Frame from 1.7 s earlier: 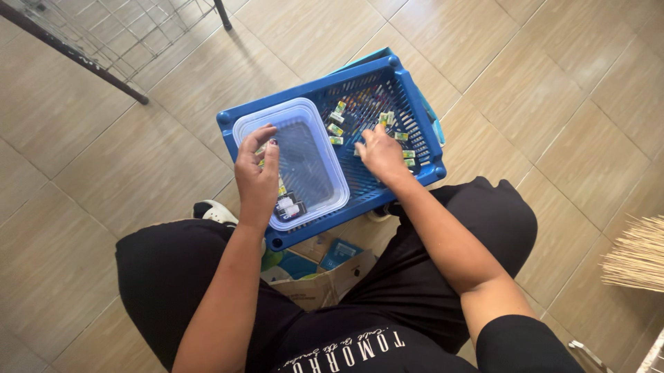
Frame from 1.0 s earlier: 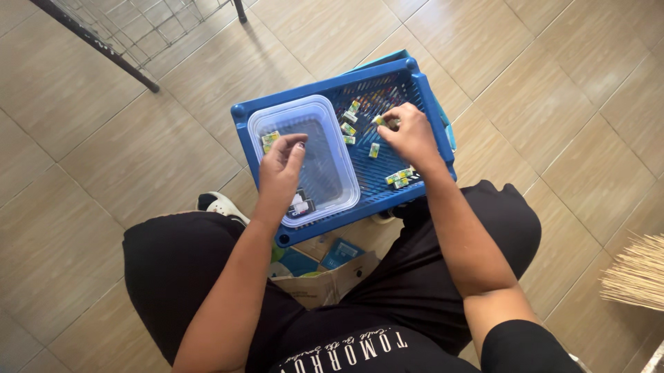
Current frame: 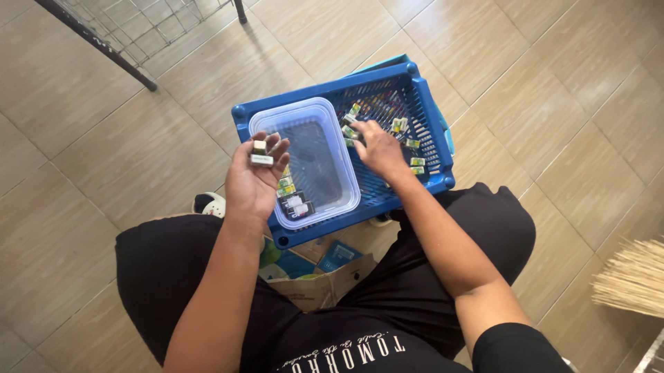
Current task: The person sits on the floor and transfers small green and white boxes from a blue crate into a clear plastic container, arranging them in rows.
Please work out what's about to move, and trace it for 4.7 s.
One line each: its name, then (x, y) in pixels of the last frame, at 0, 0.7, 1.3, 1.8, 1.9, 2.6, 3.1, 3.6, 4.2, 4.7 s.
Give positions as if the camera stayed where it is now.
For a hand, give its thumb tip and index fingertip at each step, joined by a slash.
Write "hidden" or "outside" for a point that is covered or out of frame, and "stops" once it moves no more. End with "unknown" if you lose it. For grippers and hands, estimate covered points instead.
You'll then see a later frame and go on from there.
small green and white box: (351, 119) (360, 118) (301, 152) (282, 160) stops
small green and white box: (350, 133) (261, 152) (268, 151) (252, 149) (252, 149) (260, 147) (290, 147) (283, 151) (277, 153) (271, 154)
small green and white box: (259, 147) (255, 142) (257, 142) (232, 142) (232, 142) (243, 139) (219, 137) (222, 137) (262, 142) (274, 144)
small green and white box: (261, 160) (256, 160) (263, 168) (245, 167) (244, 167) (254, 164) (238, 163) (242, 163) (270, 171) (228, 163)
left hand: (249, 141)/(262, 136) (245, 143)/(256, 133) (247, 146)/(258, 139) (228, 147)/(231, 138) (227, 147)/(231, 137) (244, 145)/(242, 134) (225, 143)/(221, 134) (226, 142)/(223, 133) (261, 140)/(261, 139) (209, 135)/(217, 126)
right hand: (355, 146)/(356, 128) (355, 132)/(358, 113) (302, 164)/(299, 147) (290, 165)/(287, 158) (290, 166)/(287, 160) (259, 163)/(242, 145) (288, 150)/(283, 142) (283, 158)/(279, 153) (268, 150)/(258, 132) (286, 147)/(285, 137)

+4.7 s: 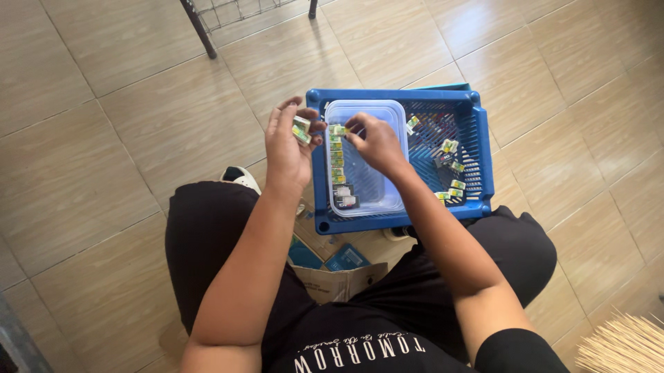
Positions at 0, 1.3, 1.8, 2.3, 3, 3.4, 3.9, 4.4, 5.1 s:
small green and white box: (301, 136) (310, 138) (309, 138) (315, 139) hidden hidden hidden hidden hidden
bunch of small green and white boxes: (442, 197) (442, 197) (442, 197) (442, 197) (442, 197) (430, 195) (423, 195) (433, 181) (384, 167)
left hand: (293, 106)/(300, 99) (302, 111)/(308, 101) (302, 112)/(308, 103) (309, 114)/(315, 105) (346, 127)/(353, 120) (347, 129)/(355, 125) (347, 131)/(353, 127) (353, 134)/(360, 131) (363, 153)/(380, 156)
right hand: (346, 136)/(347, 127) (352, 126)/(353, 115) (337, 129)/(340, 123) (348, 124)/(346, 110) (437, 162)/(433, 152) (426, 199)/(426, 187) (423, 198)/(424, 185) (428, 189)/(433, 178) (390, 180)/(388, 155)

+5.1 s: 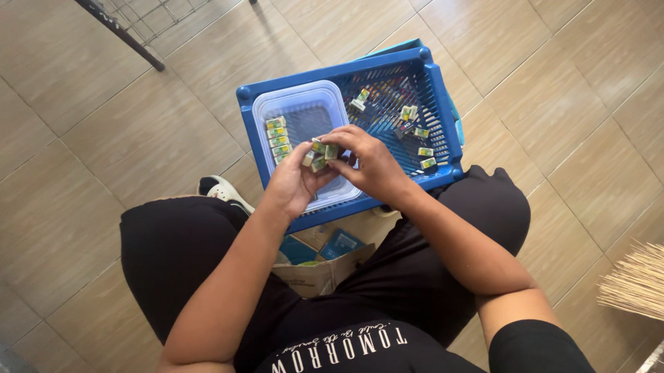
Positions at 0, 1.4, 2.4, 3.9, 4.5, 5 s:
bunch of small green and white boxes: (321, 154) (322, 160) (313, 166) (334, 157) stops
left hand: (307, 142)/(327, 141) (314, 146)/(332, 152) (307, 143)/(335, 146) (317, 143)/(341, 150) (319, 149)/(336, 150) (319, 149)/(333, 149)
right hand: (331, 166)/(322, 141) (336, 162)/(330, 140) (331, 175)/(314, 157) (338, 169)/(327, 143) (343, 172)/(337, 151) (340, 170)/(327, 148)

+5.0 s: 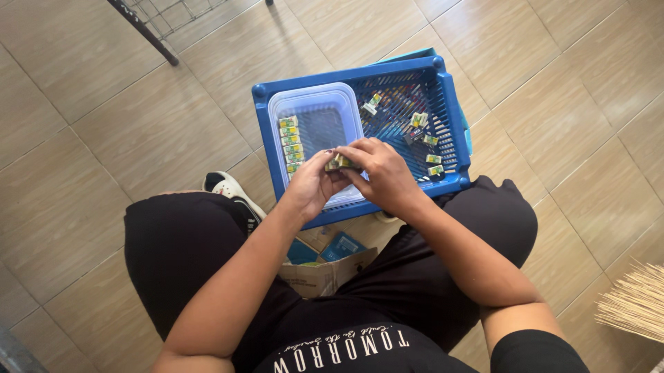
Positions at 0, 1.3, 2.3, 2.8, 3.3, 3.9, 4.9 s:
left hand: (329, 151)/(343, 152) (331, 149)/(353, 153) (340, 153)/(354, 151) (343, 152)/(353, 150) (358, 163)/(355, 158) (360, 171)/(353, 168) (353, 164)/(345, 169)

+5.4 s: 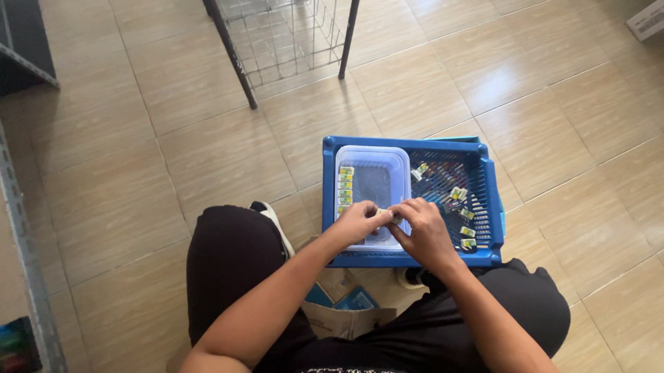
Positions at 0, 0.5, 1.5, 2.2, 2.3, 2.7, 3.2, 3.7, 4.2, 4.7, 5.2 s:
bunch of small green and white boxes: (390, 217) (394, 216) (395, 218) (399, 216) (400, 216) (396, 210) (359, 209) (354, 208) (355, 211) stops
left hand: (390, 215)/(382, 219) (392, 215)/(385, 222) (391, 215)/(386, 221) (357, 183)/(356, 176) (334, 169)/(335, 166) (335, 179)/(323, 162) (331, 186)/(317, 186) (337, 188)/(324, 192) (339, 189)/(325, 193) (337, 190)/(326, 196) (325, 194)/(327, 197)
right hand: (389, 225)/(391, 211) (395, 225)/(396, 211) (397, 227)/(398, 214) (399, 225)/(403, 215) (399, 225)/(403, 214) (395, 218)/(399, 208) (361, 217)/(366, 210) (360, 217)/(360, 208) (362, 217)/(354, 207) stops

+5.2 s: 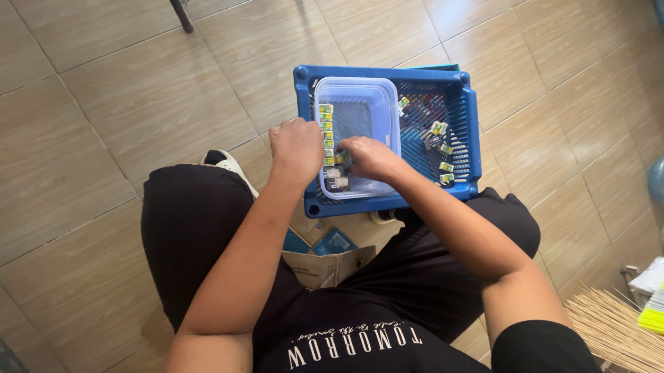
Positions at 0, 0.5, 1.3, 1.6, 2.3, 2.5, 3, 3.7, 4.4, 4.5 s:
right hand: (352, 166)/(341, 151) (362, 163)/(360, 160) (351, 164)/(350, 150) (352, 162)/(343, 154) (350, 161)/(344, 154) (350, 157)/(351, 148) (356, 164)/(350, 144) (354, 159)/(340, 147) stops

